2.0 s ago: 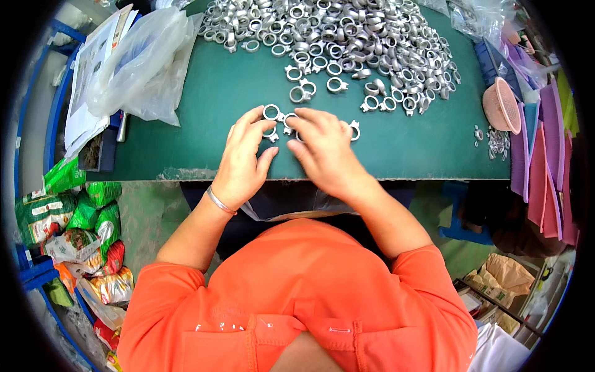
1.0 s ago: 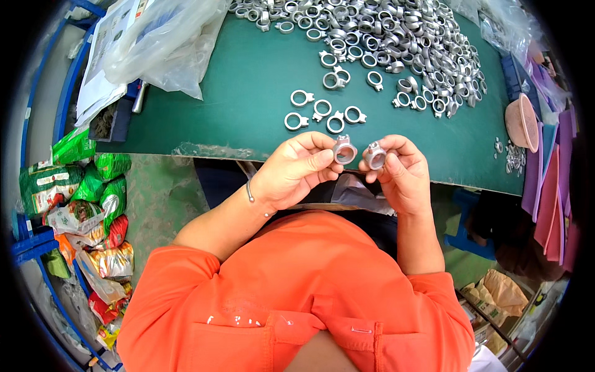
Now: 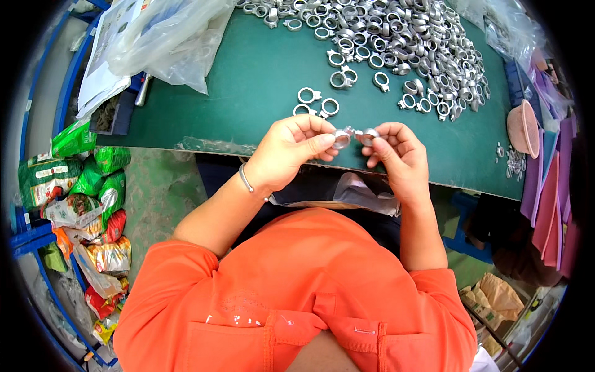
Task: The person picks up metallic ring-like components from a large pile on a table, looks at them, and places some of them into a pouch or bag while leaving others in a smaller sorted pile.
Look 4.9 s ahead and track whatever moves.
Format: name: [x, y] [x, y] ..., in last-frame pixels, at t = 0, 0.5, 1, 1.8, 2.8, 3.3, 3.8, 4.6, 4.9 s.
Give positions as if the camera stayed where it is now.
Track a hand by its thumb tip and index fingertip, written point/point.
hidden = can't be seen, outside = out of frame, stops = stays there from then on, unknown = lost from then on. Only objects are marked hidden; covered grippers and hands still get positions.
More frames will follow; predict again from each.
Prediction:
large pile of metal rings: [409, 45] [409, 45] [409, 45] [409, 45] [409, 45] outside outside [381, 20] [383, 50]
silver metal ring: [340, 139] [310, 176] hidden hidden hidden hidden hidden hidden hidden
silver metal ring: [368, 137] [325, 178] hidden hidden hidden hidden hidden hidden hidden
silver metal ring: [302, 112] [302, 112] [307, 130] hidden hidden hidden hidden hidden hidden
silver metal ring: [329, 107] [329, 107] [348, 129] hidden hidden hidden hidden hidden hidden
silver metal ring: [307, 95] [307, 95] [307, 95] [318, 99] hidden hidden hidden hidden hidden
left hand: [330, 137]/[335, 133] [308, 160]/[312, 144] [305, 118]/[310, 117] [313, 103]/[317, 83] [298, 53]/[285, 25] outside outside [342, 67]/[309, 37] [314, 118]/[302, 110]
right hand: [373, 139]/[372, 132] [350, 163]/[342, 150] [351, 125]/[350, 114] [338, 98]/[346, 88] [324, 44]/[325, 24] outside outside [341, 66]/[339, 37] [394, 139]/[391, 130]

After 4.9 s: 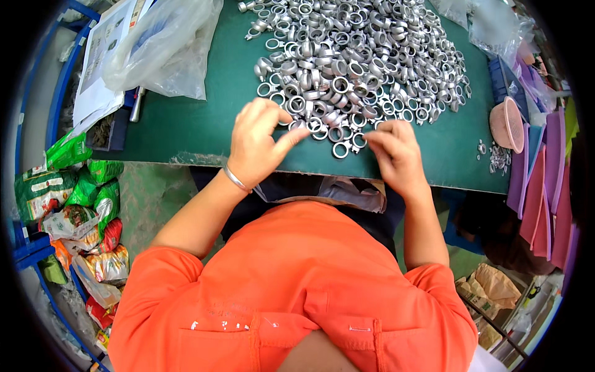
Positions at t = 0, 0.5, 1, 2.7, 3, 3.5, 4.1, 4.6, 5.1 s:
silver metal ring: hidden [306, 156] [314, 179] hidden hidden hidden hidden hidden hidden
silver metal ring: [359, 140] [356, 159] [333, 189] hidden hidden hidden hidden hidden hidden
silver metal ring: hidden hidden hidden [316, 133] [315, 157] [296, 167] hidden hidden hidden
silver metal ring: hidden hidden hidden [344, 144] [344, 156] hidden hidden hidden hidden
silver metal ring: hidden hidden hidden hidden [321, 132] [321, 132] [304, 179] hidden hidden
silver metal ring: hidden hidden hidden hidden [347, 134] [347, 134] [346, 162] [316, 187] hidden
silver metal ring: hidden hidden hidden hidden hidden hidden [321, 132] [321, 133] [309, 174]
silver metal ring: hidden hidden hidden hidden [381, 128] [381, 128] [381, 128] [381, 128] [349, 147]
left hand: [297, 129]/[286, 123] [303, 164]/[302, 161] [303, 189]/[308, 180] [311, 142]/[313, 132] [303, 154]/[311, 145] [301, 174]/[305, 166] [302, 183]/[307, 176] [322, 150]/[319, 138] [304, 181]/[296, 174]
right hand: [373, 144]/[370, 136] [352, 170]/[362, 161] [335, 190]/[322, 171] [336, 154]/[346, 146] [352, 158]/[348, 148] [344, 168]/[335, 156] [353, 171]/[358, 156] [341, 178]/[331, 163] [346, 155]/[360, 144]

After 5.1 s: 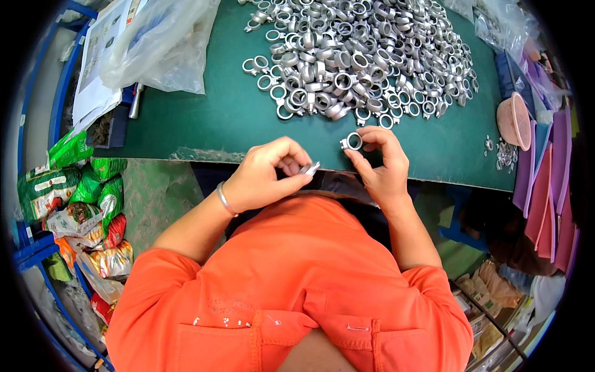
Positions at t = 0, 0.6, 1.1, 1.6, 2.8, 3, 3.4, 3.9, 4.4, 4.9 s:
silver metal ring: [311, 169] [305, 149] hidden hidden hidden hidden hidden hidden hidden hidden
silver metal ring: hidden hidden [352, 127] [362, 152] hidden hidden hidden hidden hidden hidden
silver metal ring: hidden hidden hidden hidden [325, 146] [320, 159] hidden hidden hidden hidden
silver metal ring: hidden hidden hidden hidden [360, 149] [360, 160] [303, 186] hidden hidden hidden
silver metal ring: hidden hidden hidden hidden [320, 123] [320, 123] [320, 123] [323, 145] hidden hidden
left hand: [306, 177]/[298, 169] [301, 149]/[301, 136] [143, 27]/[142, 23] [321, 115]/[326, 95] [308, 139]/[318, 133] [305, 151]/[316, 148] [288, 194]/[293, 182] [275, 206]/[287, 202] [276, 207]/[284, 204] [261, 108]/[269, 86]
right hand: [350, 150]/[364, 138] [327, 154]/[333, 136] [348, 143]/[356, 136] [371, 149]/[366, 141] [365, 143]/[356, 136] [354, 155]/[346, 146] [323, 182]/[316, 169] [330, 147]/[327, 141] [298, 134]/[290, 116] [332, 156]/[328, 136]

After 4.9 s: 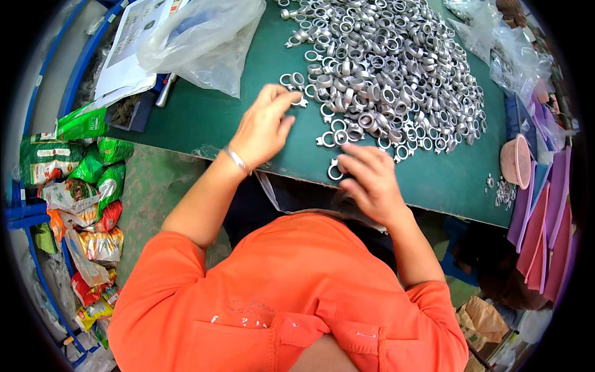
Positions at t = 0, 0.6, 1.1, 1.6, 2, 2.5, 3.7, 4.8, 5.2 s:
silver metal ring: [297, 99] [327, 156] [294, 139] hidden hidden hidden hidden hidden hidden
silver metal ring: hidden [346, 163] [345, 163] [383, 162] hidden hidden hidden hidden hidden
left hand: [290, 122]/[301, 103] [314, 143]/[332, 142] [315, 139]/[318, 137] [310, 125]/[319, 131] [299, 124]/[319, 123] [330, 132]/[332, 128] [337, 179]/[330, 173] [293, 178]/[310, 184] [327, 205]/[329, 201]
right hand: [349, 177]/[349, 158] [365, 177]/[371, 156] [345, 170]/[352, 166] [375, 161]/[373, 154] [335, 156]/[345, 155] [360, 145]/[364, 137] [347, 147]/[355, 142] [300, 203]/[296, 194] [359, 145]/[370, 142]

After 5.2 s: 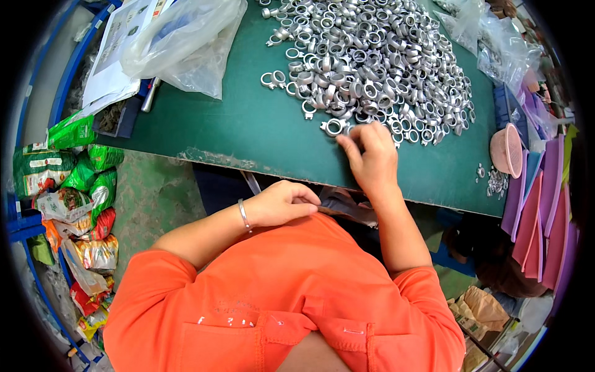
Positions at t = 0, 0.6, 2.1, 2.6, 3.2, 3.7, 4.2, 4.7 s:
silver metal ring: hidden hidden [330, 131] [325, 143] hidden hidden hidden hidden
silver metal ring: hidden hidden [353, 148] [401, 177] hidden hidden hidden hidden
silver metal ring: hidden hidden hidden hidden hidden [365, 156] [386, 160] hidden
left hand: [314, 202]/[316, 198] [330, 146]/[328, 133] [331, 139]/[324, 132] [316, 130]/[334, 132] [362, 152]/[359, 137] [326, 160]/[339, 146] [329, 145]/[345, 148] [291, 165]/[307, 176]
right hand: [344, 140]/[354, 136] [374, 161]/[370, 149] [343, 158]/[354, 151] [408, 150]/[397, 151] [362, 163]/[374, 160] [366, 164]/[377, 147] [396, 161]/[386, 143] [375, 135]/[369, 125]

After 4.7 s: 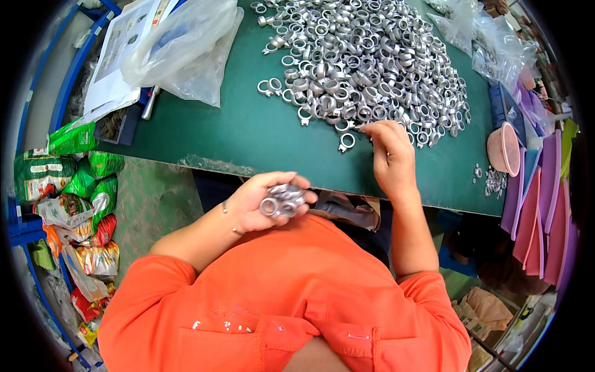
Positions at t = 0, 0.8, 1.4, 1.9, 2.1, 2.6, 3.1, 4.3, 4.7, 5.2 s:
silver metal ring: hidden [382, 148] [393, 171] hidden hidden hidden hidden hidden hidden hidden
handful of metal rings: hidden hidden hidden hidden hidden [328, 109] [327, 122] [327, 137] [308, 162] [259, 202]
handful of metal rings: hidden hidden hidden hidden [366, 135] [394, 141] [390, 119] [386, 151] hidden hidden
left hand: [288, 170]/[303, 181] [334, 145]/[339, 132] [329, 149]/[339, 145] [343, 115]/[342, 100] [342, 121]/[345, 111] [329, 112]/[332, 97] [327, 117]/[334, 105] [330, 128]/[338, 127] [310, 134]/[324, 136] [261, 185]/[274, 188]
right hand: [369, 139]/[363, 129] [394, 154]/[394, 147] [396, 171]/[386, 162] [361, 117]/[366, 111] [364, 132]/[365, 127] [390, 120]/[384, 112] [392, 106]/[383, 97] [390, 134]/[380, 124] [325, 144]/[321, 130] [315, 137]/[321, 116]

